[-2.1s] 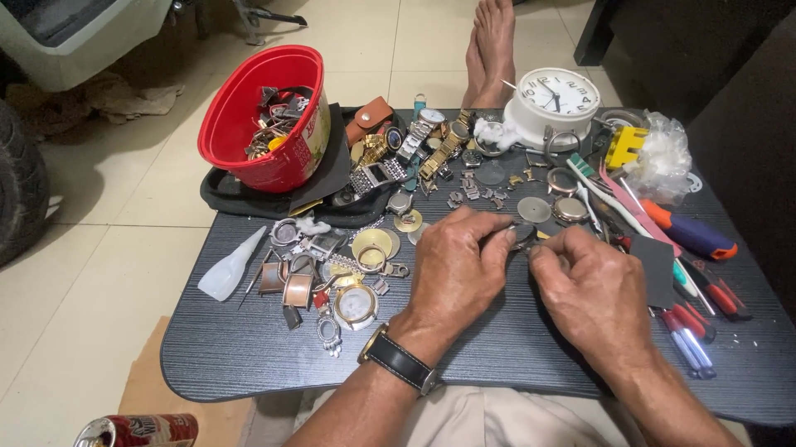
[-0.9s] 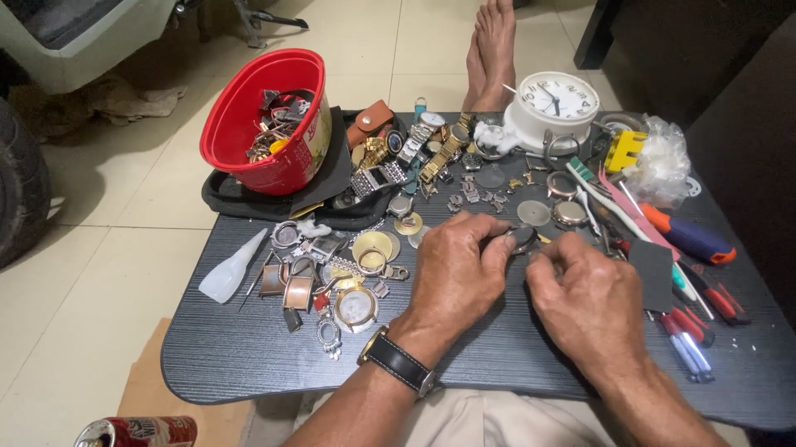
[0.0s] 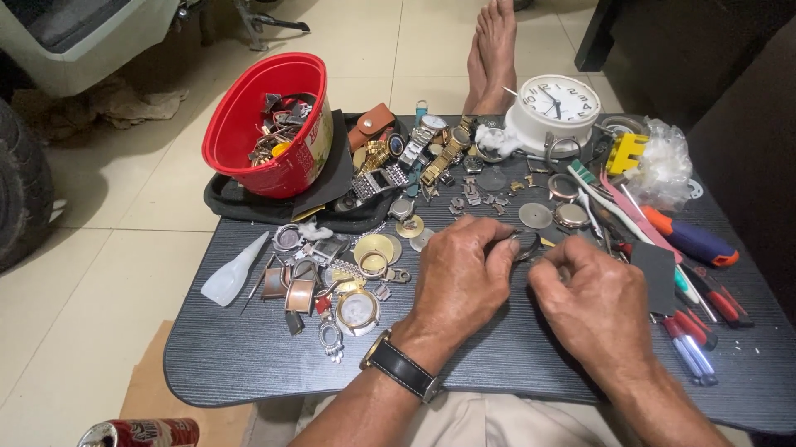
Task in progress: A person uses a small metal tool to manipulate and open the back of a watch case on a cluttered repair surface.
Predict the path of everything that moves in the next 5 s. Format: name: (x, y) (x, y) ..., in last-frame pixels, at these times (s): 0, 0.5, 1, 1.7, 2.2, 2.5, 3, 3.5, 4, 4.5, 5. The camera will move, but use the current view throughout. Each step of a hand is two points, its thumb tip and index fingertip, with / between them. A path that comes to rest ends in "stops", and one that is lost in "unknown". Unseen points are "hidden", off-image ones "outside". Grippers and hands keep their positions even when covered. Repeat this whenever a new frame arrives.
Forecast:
right hand: (545, 269)/(547, 275) (547, 263)/(547, 244) (546, 253)/(549, 260) (546, 255)/(550, 264) (544, 258)/(547, 266) (546, 260)/(547, 270) (553, 256)/(555, 263) (546, 258)/(548, 267) (549, 257)/(550, 267) (548, 257)/(549, 266) (539, 260)/(542, 272)

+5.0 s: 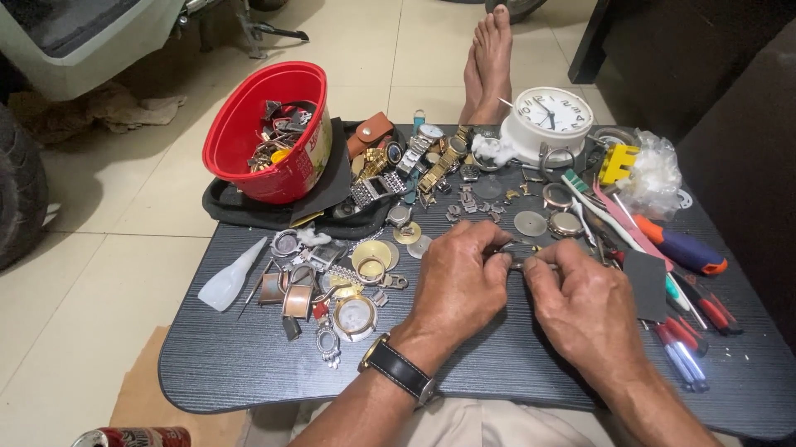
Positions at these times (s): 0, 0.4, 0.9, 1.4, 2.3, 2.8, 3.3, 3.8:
small metal tool: (519, 264) (522, 264) (520, 266) (536, 260) (521, 263) (521, 266) (530, 259) (527, 260)
right hand: (535, 267)/(537, 278) (541, 266)/(542, 277) (537, 268)/(538, 277) (551, 263)/(550, 272) (534, 268)/(539, 278) (538, 268)/(538, 277) (543, 266)/(543, 274) (546, 263)/(543, 270)

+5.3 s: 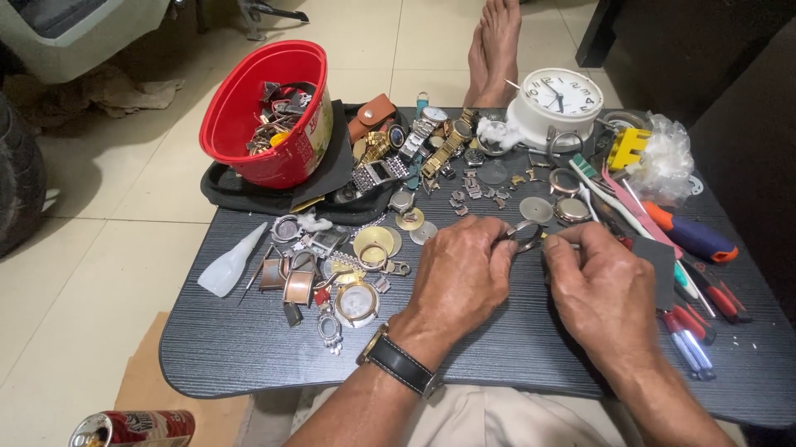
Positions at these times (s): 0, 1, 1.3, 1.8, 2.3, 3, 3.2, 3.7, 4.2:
right hand: (554, 244)/(554, 254) (546, 250)/(547, 259) (548, 249)/(548, 257) (536, 254)/(540, 262) (550, 247)/(552, 258) (544, 255)/(543, 266) (543, 255)/(543, 263) (538, 256)/(537, 264) (552, 245)/(554, 257)

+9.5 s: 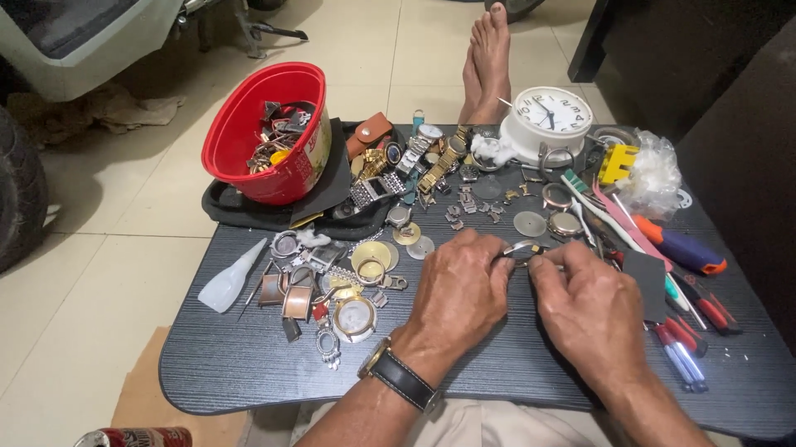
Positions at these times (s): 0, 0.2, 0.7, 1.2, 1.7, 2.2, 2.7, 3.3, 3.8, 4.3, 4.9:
left hand: (501, 263)/(501, 261) (500, 264)/(500, 259) (501, 265)/(501, 263) (503, 264)/(502, 261) (502, 265)/(500, 263) (507, 267)/(503, 270) (506, 261)/(504, 246) (505, 257)/(505, 260) (507, 258)/(503, 260) (511, 256)/(502, 266) (515, 252)/(503, 260)
right hand: (543, 266)/(543, 278) (539, 268)/(541, 279) (541, 270)/(543, 284) (538, 270)/(539, 283) (534, 271)/(537, 282) (541, 267)/(543, 277) (545, 256)/(543, 260) (552, 261)/(556, 269) stops

